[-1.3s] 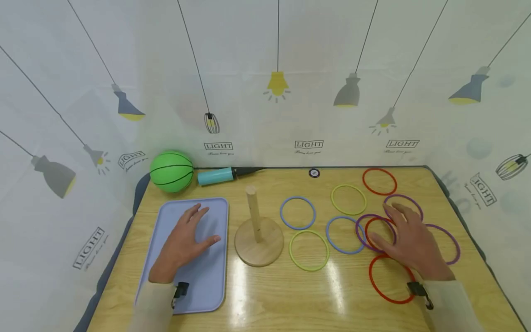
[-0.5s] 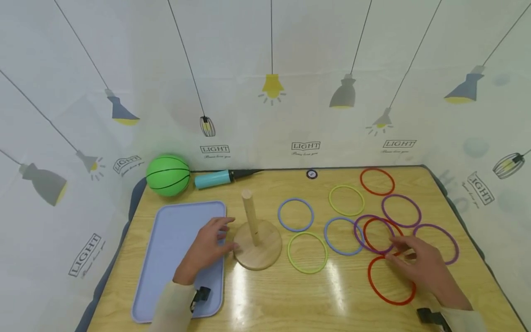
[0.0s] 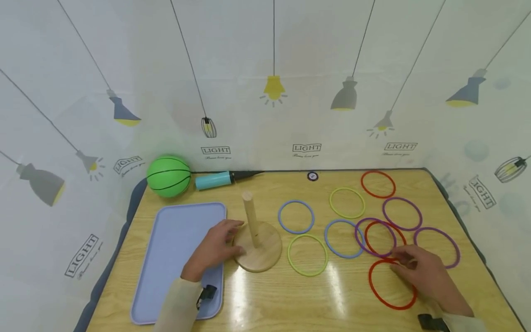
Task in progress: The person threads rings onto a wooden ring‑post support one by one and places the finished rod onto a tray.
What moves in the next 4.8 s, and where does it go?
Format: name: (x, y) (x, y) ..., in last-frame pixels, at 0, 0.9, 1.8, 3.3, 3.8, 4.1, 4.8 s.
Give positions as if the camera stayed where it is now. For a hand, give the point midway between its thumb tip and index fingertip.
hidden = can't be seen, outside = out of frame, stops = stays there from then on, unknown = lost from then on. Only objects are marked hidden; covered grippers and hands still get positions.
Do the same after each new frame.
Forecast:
red plastic ring: (392, 284) (377, 285) (368, 268) (283, 209) (264, 210) (264, 209) (270, 221)
right hand: (383, 254) (378, 255) (373, 248) (303, 191) (284, 192) (284, 191) (284, 202)

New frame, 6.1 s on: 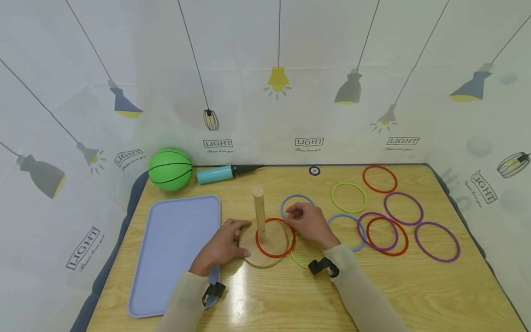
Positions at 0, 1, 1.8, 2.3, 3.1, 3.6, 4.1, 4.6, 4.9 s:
yellow-green plastic ring: (310, 249) (310, 249) (315, 245) (314, 239) (291, 214) (264, 209) (272, 219) (276, 233) (276, 236)
right hand: (286, 214) (312, 227) (322, 224) (323, 219) (308, 196) (284, 195) (288, 208) (289, 219) (289, 221)

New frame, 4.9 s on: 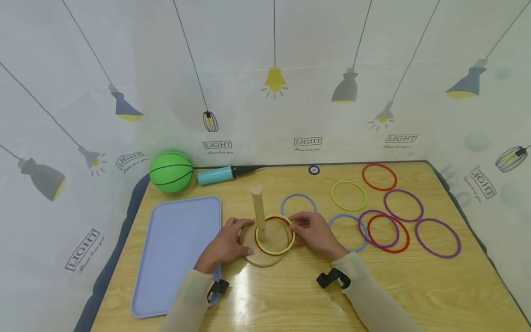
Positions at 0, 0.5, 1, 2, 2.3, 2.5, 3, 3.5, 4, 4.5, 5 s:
blue plastic ring: (299, 210) (299, 210) (299, 210) (297, 210) (297, 211) (298, 210) (301, 204) (301, 196) (295, 180) (263, 195) (263, 214)
right hand: (289, 220) (288, 222) (295, 218) (309, 201) (309, 202) (311, 201) (314, 196) (316, 188) (315, 176) (285, 188) (282, 205)

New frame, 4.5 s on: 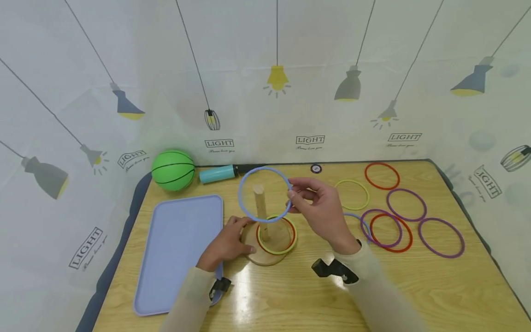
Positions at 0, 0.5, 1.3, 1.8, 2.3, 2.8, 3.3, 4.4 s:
blue plastic ring: (265, 195) (265, 214) (277, 230) stops
blue plastic ring: (351, 232) (351, 232) (351, 232) (351, 232) (351, 232) (351, 232) (351, 232) (335, 223)
right hand: (288, 188) (284, 204) (291, 217) (293, 222) (301, 221) (323, 212) (347, 206) (343, 208)

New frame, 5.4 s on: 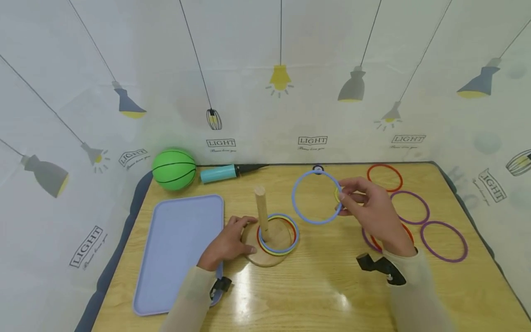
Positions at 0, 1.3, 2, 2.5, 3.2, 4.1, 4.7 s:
blue plastic ring: (317, 196) (270, 217) (278, 230) stops
right hand: (334, 189) (287, 206) (292, 217) (293, 219) (304, 213) (346, 188) (364, 185)

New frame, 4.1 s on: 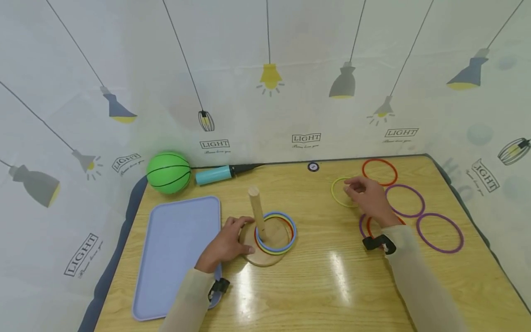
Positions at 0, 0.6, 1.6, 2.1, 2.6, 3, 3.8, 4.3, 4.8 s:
yellow-green plastic ring: (349, 192) (349, 192) (348, 197) (340, 190) (328, 182) (316, 180) (268, 194) (266, 214) (273, 227)
right hand: (341, 184) (359, 181) (358, 190) (353, 183) (344, 177) (334, 174) (292, 184) (284, 203) (288, 214)

